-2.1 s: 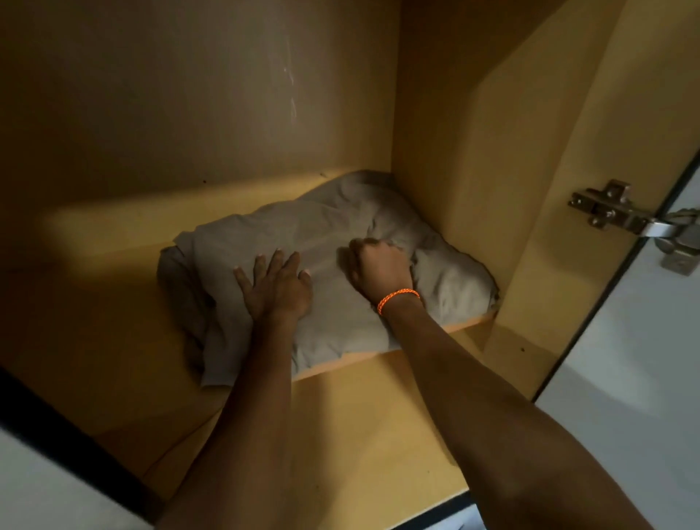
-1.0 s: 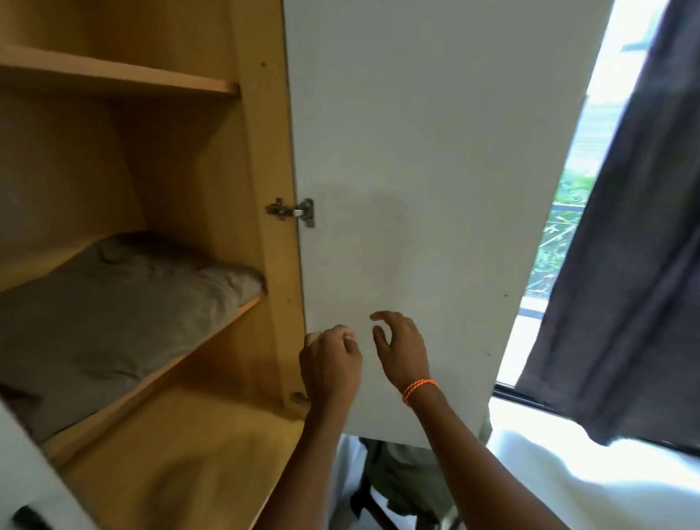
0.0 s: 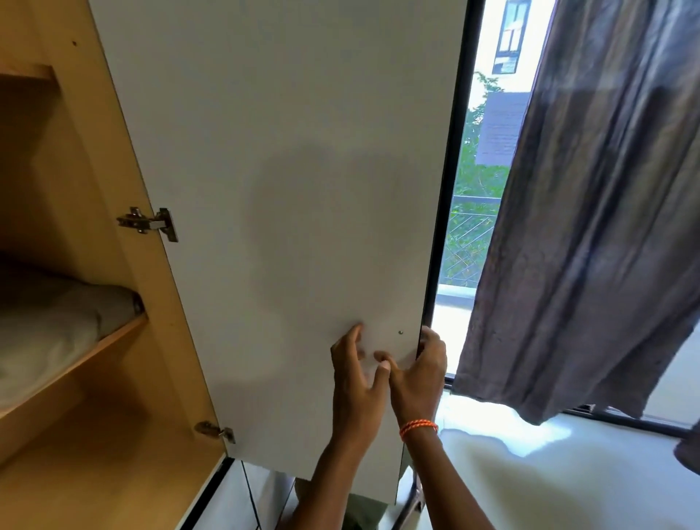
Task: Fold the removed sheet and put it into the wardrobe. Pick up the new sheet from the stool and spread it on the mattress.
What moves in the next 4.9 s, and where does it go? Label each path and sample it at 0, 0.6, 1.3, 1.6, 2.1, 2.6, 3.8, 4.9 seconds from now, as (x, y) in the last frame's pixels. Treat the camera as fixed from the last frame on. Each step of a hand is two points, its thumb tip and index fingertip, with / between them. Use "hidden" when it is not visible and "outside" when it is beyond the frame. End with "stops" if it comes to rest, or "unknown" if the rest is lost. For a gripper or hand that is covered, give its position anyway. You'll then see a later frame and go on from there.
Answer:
white wardrobe door with black handle: (295, 229) (148, 307) outside outside (9, 325) (30, 364) hidden hidden
olive green sheet: (363, 511) (363, 511) (363, 511) (363, 511) (363, 511) (363, 511) (365, 440) (367, 437)
left hand: (386, 361)/(360, 324) outside/(168, 478) outside outside outside (224, 498)/(237, 494) (359, 441)/(347, 419) (339, 419)/(340, 422)
right hand: (378, 352)/(415, 329) outside outside outside outside (253, 481)/(239, 487) (380, 441)/(396, 437) (379, 431)/(388, 442)

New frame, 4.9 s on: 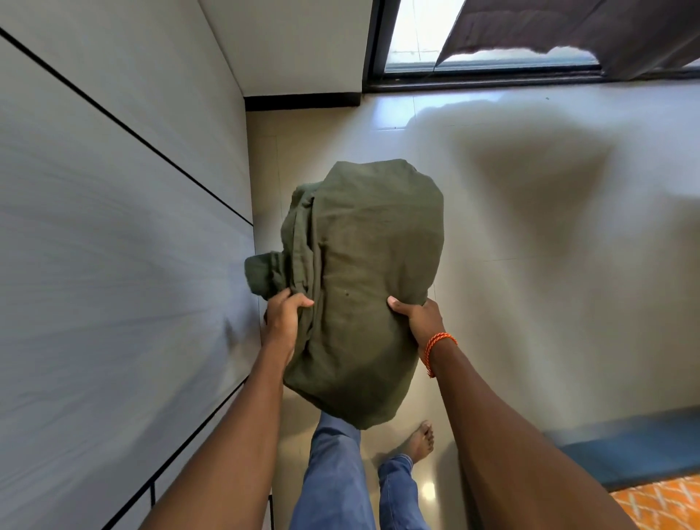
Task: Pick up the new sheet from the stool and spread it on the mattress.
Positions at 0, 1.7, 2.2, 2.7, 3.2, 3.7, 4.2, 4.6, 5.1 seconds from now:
olive green sheet: (359, 284) outside outside outside outside outside outside outside outside
right hand: (390, 295)/(402, 295) outside outside outside outside outside outside unknown

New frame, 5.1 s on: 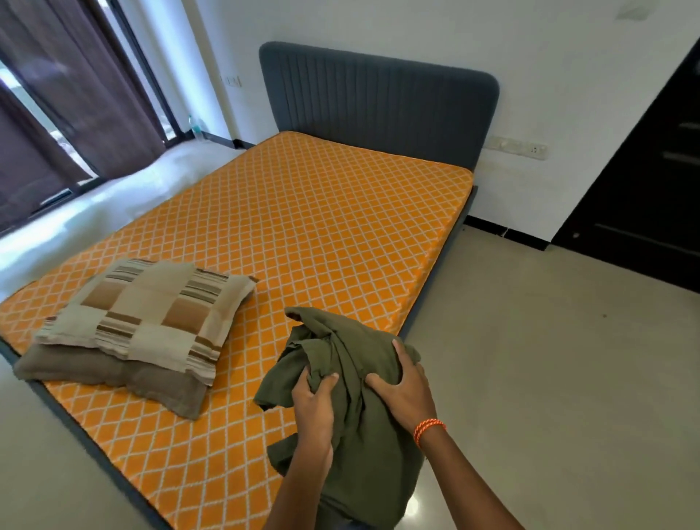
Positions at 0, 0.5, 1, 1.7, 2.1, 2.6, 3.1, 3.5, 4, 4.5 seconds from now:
olive green sheet: (348, 410) (371, 254) (376, 172) (348, 231) (336, 239) (334, 247) (327, 225) (333, 228) (339, 223) (338, 214)
left hand: (335, 371)/(323, 355) (370, 230)/(365, 218) (413, 160)/(416, 141) (364, 253)/(364, 239) (344, 245)/(343, 240) (323, 250)/(327, 251) (344, 205)/(346, 206) (347, 209)/(360, 208) (383, 227)/(369, 235) (341, 203)/(348, 206)
right hand: (365, 375)/(391, 342) (411, 258)/(401, 254) (408, 190)/(400, 184) (378, 217)/(368, 215) (365, 237)/(362, 241) (356, 241)/(355, 247) (343, 212)/(339, 212) (362, 217)/(356, 218) (341, 174)/(338, 177) (338, 175)/(334, 173)

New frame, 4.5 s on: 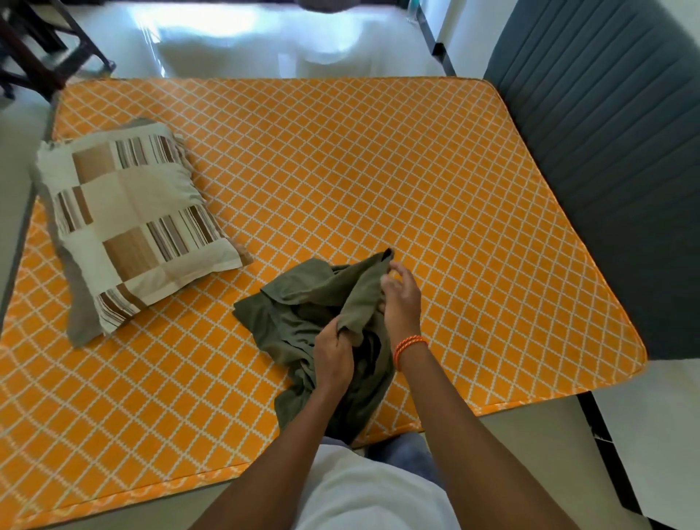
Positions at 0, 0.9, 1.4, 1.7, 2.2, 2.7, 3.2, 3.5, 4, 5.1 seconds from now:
olive green sheet: (323, 333) (335, 344) (356, 309) (373, 299) (405, 303) (395, 300) (395, 326) (393, 331) (408, 320) (400, 328)
left hand: (343, 321)/(356, 329) (375, 220)/(394, 261) (322, 112)/(344, 142) (264, 149)/(244, 125) (389, 128)/(390, 157) (378, 120)/(389, 137) (401, 137)/(430, 111) (396, 169)/(388, 77) (423, 172)/(434, 183) (391, 197)/(389, 226)
right hand: (385, 276)/(387, 264) (374, 290)/(365, 301) (402, 254)/(391, 276) (448, 117)/(439, 100) (436, 112)/(435, 97) (455, 260)/(453, 255) (395, 200)/(421, 140) (437, 152)/(427, 165) (442, 166)/(456, 158) (536, 182)/(530, 169)

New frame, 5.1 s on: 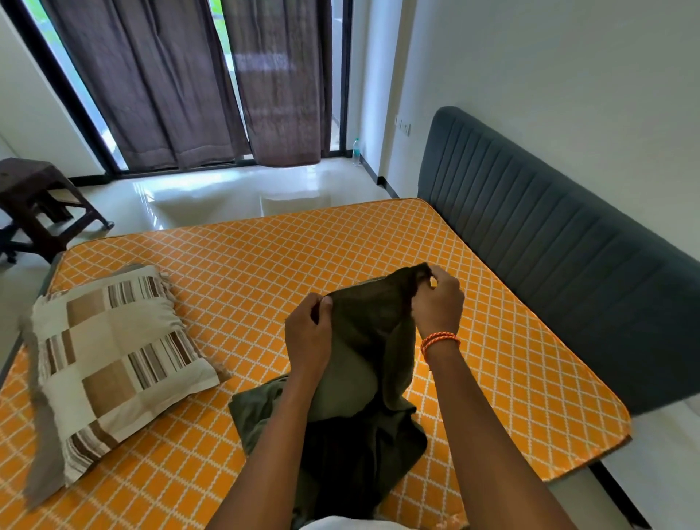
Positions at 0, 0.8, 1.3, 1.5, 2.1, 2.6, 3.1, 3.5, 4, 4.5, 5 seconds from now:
olive green sheet: (350, 404) (370, 421) (408, 405) (409, 401) (415, 396) (404, 389) (424, 364) (422, 322) (366, 232) (313, 154) (355, 126)
left hand: (326, 297)/(327, 319) (436, 306)/(445, 324) (488, 270)/(460, 285) (509, 268)/(498, 284) (447, 290)/(439, 299) (454, 259)/(436, 279) (423, 266)/(398, 283) (373, 218)/(359, 241) (338, 36)/(322, 75) outside outside
right hand: (426, 271)/(422, 263) (445, 316)/(438, 292) (508, 307)/(504, 299) (528, 268)/(510, 258) (583, 266)/(558, 303) (471, 274)/(468, 258) (546, 212)/(538, 230) (582, 204)/(566, 217) (476, 67)/(465, 63) outside outside

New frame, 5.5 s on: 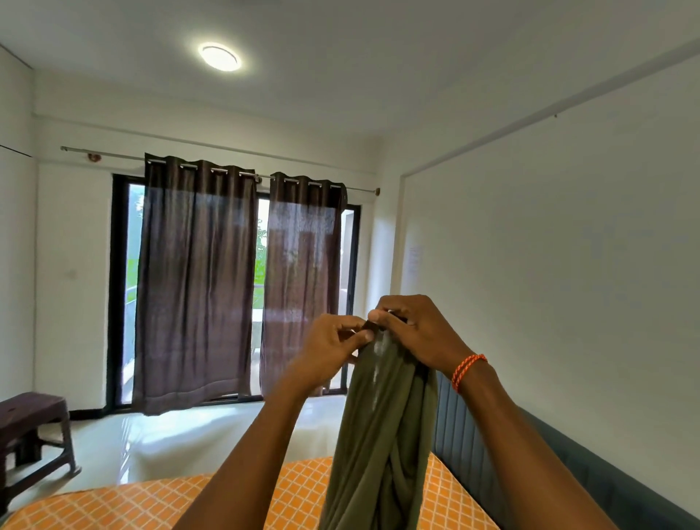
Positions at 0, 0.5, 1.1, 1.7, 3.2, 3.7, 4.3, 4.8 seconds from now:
olive green sheet: (383, 432) (386, 434) (372, 447) (384, 414) (378, 412) (372, 415) (417, 438) (425, 474)
left hand: (370, 329)/(374, 330) (371, 307)/(380, 303) (332, 345)/(348, 336) (290, 317)/(303, 315) (328, 325)/(313, 309) (380, 263)/(376, 259) (381, 290)/(386, 302) (333, 400)/(340, 414)
right hand: (371, 306)/(375, 326) (375, 285)/(377, 309) (404, 312)/(411, 340) (494, 261)/(500, 301) (498, 267)/(485, 264) (428, 249)/(425, 250) (414, 281)/(410, 279) (521, 276)/(517, 274)

